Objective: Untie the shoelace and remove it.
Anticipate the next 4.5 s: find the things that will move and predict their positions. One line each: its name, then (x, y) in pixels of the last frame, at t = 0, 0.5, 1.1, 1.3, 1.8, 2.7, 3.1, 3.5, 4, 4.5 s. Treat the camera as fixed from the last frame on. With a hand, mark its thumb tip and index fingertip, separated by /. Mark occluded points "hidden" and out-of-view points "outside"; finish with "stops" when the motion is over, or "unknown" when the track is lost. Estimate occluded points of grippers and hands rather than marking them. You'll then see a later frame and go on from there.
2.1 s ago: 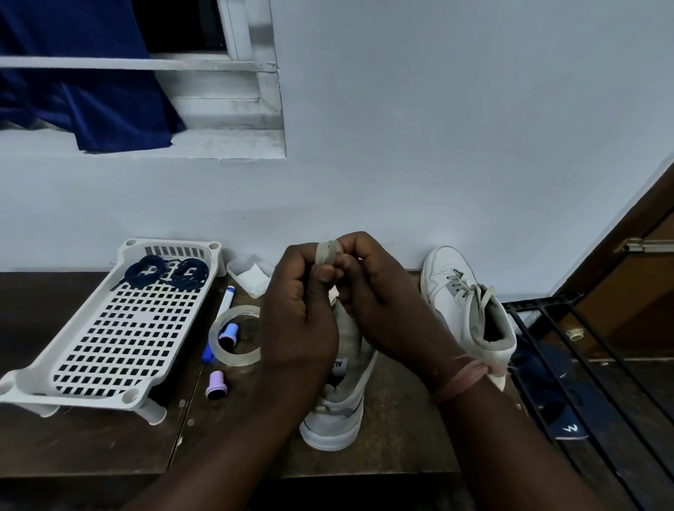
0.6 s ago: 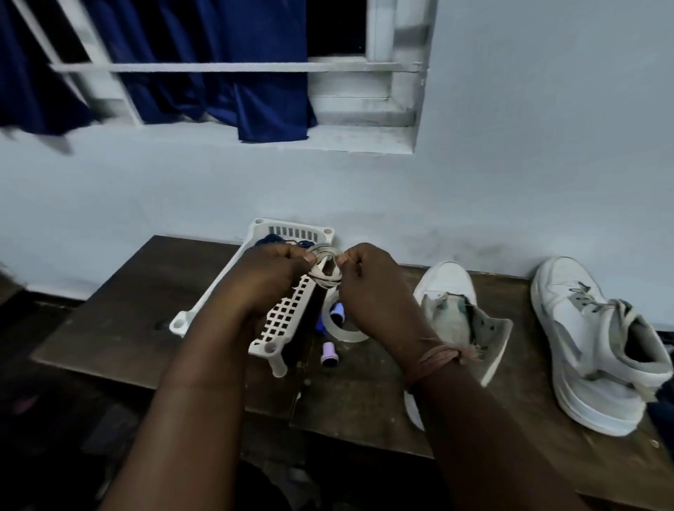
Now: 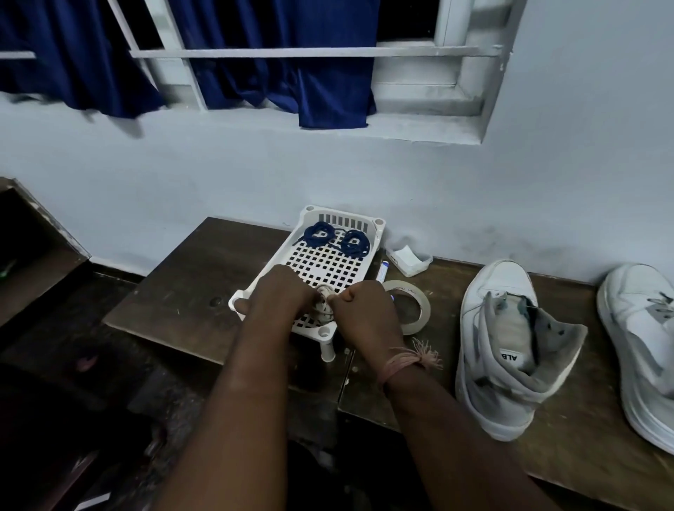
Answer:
coiled beige shoelace: (322, 303) (325, 306) (327, 309) (326, 312) (323, 312) (321, 313) (325, 312) (329, 285) (334, 282) (338, 277)
left hand: (318, 286)/(312, 288) (322, 289)/(308, 286) (323, 288)/(323, 282) (320, 296)/(322, 292) (313, 304)/(306, 299) (319, 292)/(315, 294) (320, 305)/(312, 302) (327, 295)/(318, 286) (330, 285)/(326, 285) (334, 278)/(334, 278)
right hand: (331, 296)/(348, 316) (345, 292)/(349, 313) (350, 320)/(329, 303) (344, 316)/(326, 297) (351, 318)/(337, 311) (338, 299)/(328, 280) (342, 307)/(330, 288) (325, 304)/(326, 280) (338, 278)/(339, 265) (344, 269)/(345, 276)

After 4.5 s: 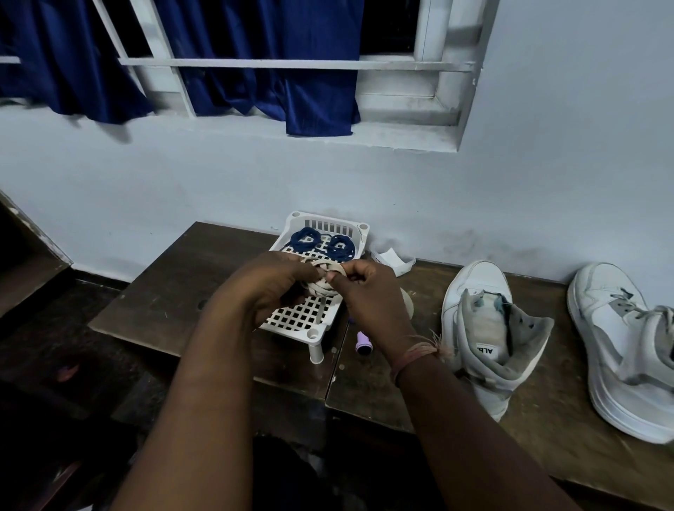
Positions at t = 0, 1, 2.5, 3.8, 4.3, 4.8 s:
coiled beige shoelace: (324, 277) (345, 259) (373, 279) (306, 308) stops
left hand: (321, 278)/(321, 278) (342, 237)/(343, 252) (368, 237)/(384, 272) (307, 295)/(295, 300) (305, 292)/(286, 288) (309, 302)/(296, 296)
right hand: (330, 270)/(331, 276) (349, 263)/(337, 261) (387, 247)/(373, 245) (314, 294)/(319, 295) (319, 292)/(315, 284) (326, 302)/(306, 291)

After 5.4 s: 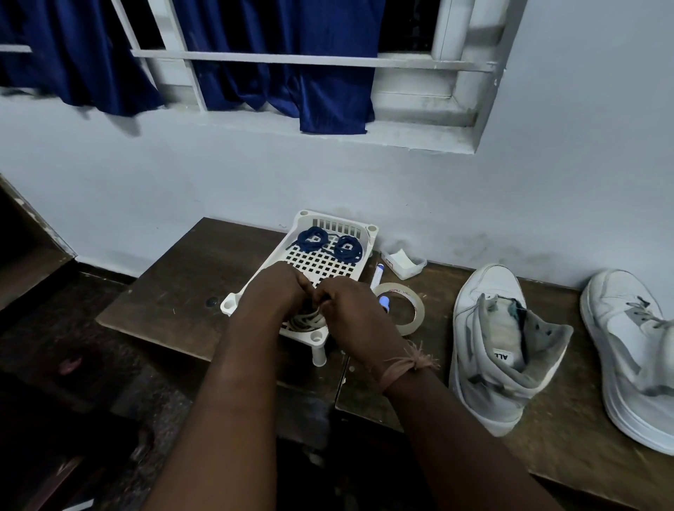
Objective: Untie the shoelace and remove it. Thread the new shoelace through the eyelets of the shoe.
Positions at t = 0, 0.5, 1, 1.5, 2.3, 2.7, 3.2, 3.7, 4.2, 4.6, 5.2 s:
white sneaker without lace: (500, 346) (500, 346) (500, 346) (500, 346) (503, 338) (452, 252) (590, 253) outside outside stops
white sneaker with lace: (634, 353) (634, 353) (634, 353) (634, 353) (630, 358) (510, 329) (521, 364) stops
beige shoelace: (642, 313) (642, 313) (642, 313) (642, 313) (642, 313) (511, 284) (502, 289) (494, 294) (486, 299) (493, 311) (507, 317)
left hand: (305, 303)/(319, 300) (299, 303)/(309, 297) (374, 260)/(386, 262) (506, 305)/(481, 316) (469, 315)/(462, 314) (400, 213)/(401, 236) (508, 207)/(506, 239) (609, 261)/(622, 262) (520, 311)/(512, 292) (516, 327)/(509, 342) (424, 229)/(417, 245)
right hand: (332, 308)/(319, 308) (335, 302)/(321, 301) (397, 274)/(383, 268) (557, 284)/(556, 277) (673, 356)/(673, 363) (555, 310)/(548, 318) outside/(627, 273) outside outside (532, 324)/(538, 334) outside

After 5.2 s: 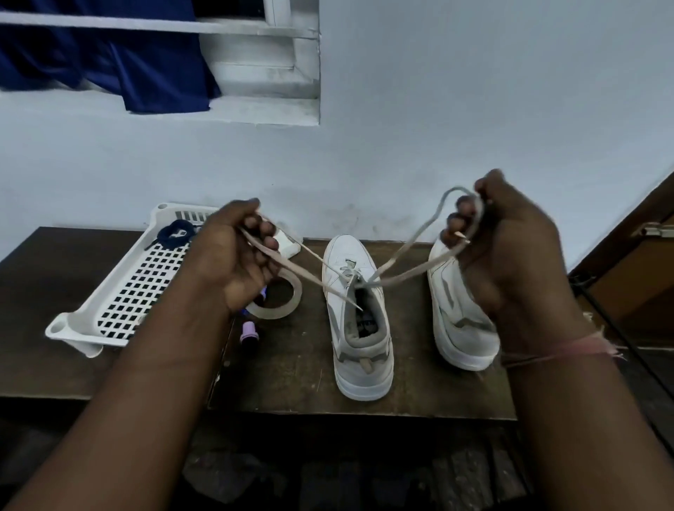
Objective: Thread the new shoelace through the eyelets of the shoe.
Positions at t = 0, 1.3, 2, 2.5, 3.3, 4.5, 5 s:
beige shoelace: (363, 280) (354, 279) (351, 276) (354, 273) (355, 271) (340, 263) (360, 276)
left hand: (263, 207)/(252, 225) (340, 283)/(329, 272) (321, 255)/(323, 251) (365, 270)/(362, 237) (339, 266)/(343, 258) (306, 205)/(316, 215) (361, 280)/(360, 282)
right hand: (486, 176)/(475, 189) (375, 285)/(383, 287) (374, 282)/(378, 281) stops

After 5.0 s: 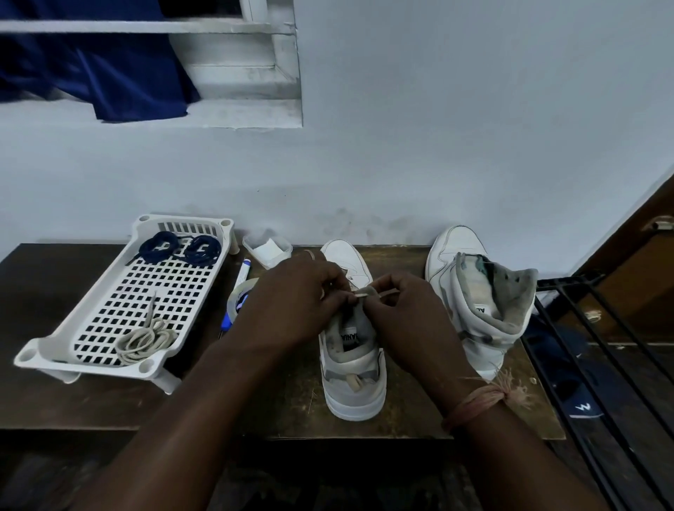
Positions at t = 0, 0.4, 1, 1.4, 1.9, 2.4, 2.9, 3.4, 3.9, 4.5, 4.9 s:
beige shoelace: (350, 288) (307, 289) (344, 284) (336, 282) (336, 280) (344, 293) (345, 288) (344, 279) (342, 290) (358, 295) (349, 286)
left hand: (351, 293)/(350, 295) (272, 229)/(275, 228) (324, 288)/(314, 301) (322, 291)/(322, 302) (322, 290)/(321, 300) (327, 287)/(327, 296) (323, 288)/(323, 296) (350, 278)/(344, 285) (320, 298)/(317, 292) (352, 293)/(350, 290) (331, 268)/(344, 251)
right hand: (366, 291)/(366, 295) (365, 297)/(354, 285) (368, 274)/(374, 287) (333, 295)/(339, 298) (330, 288)/(338, 275) (379, 228)/(391, 243) (398, 241)/(387, 253) (356, 287)/(361, 279) (377, 300)/(380, 302) (376, 291)/(376, 296) (375, 290)/(375, 294)

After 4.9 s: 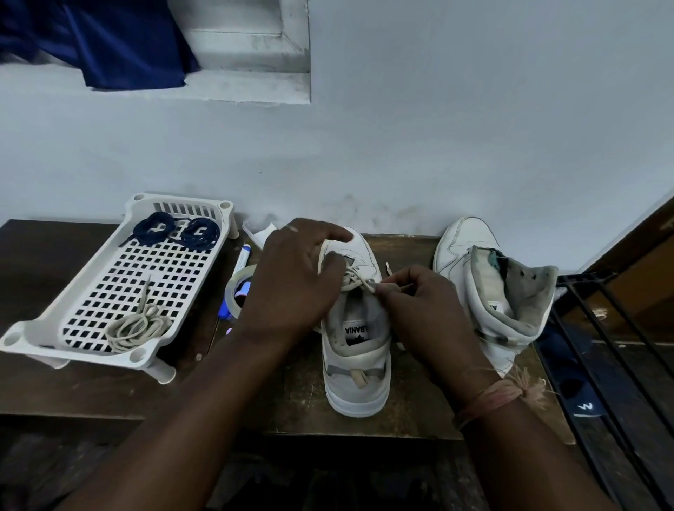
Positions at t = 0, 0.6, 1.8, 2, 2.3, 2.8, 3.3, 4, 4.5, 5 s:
beige shoelace: (355, 278) (339, 280) (346, 276) (344, 275) (351, 275) (350, 270) (347, 270) (349, 274) (352, 277) (349, 280)
left hand: (337, 258)/(351, 240) (316, 231)/(320, 243) (349, 252)/(323, 265) (335, 278)/(325, 286) (325, 279)/(326, 284) (329, 274)/(332, 281) (334, 272)/(336, 279) (331, 270)/(335, 280) (347, 278)/(340, 276) (326, 289)/(333, 271)
right hand: (382, 282)/(382, 287) (383, 283)/(381, 288) (347, 292)/(347, 286) (343, 291)/(352, 296) (392, 266)/(391, 278) (379, 248)/(373, 261) (346, 290)/(349, 291) (366, 257)/(393, 229) (377, 285)/(374, 301) (391, 302)/(383, 312)

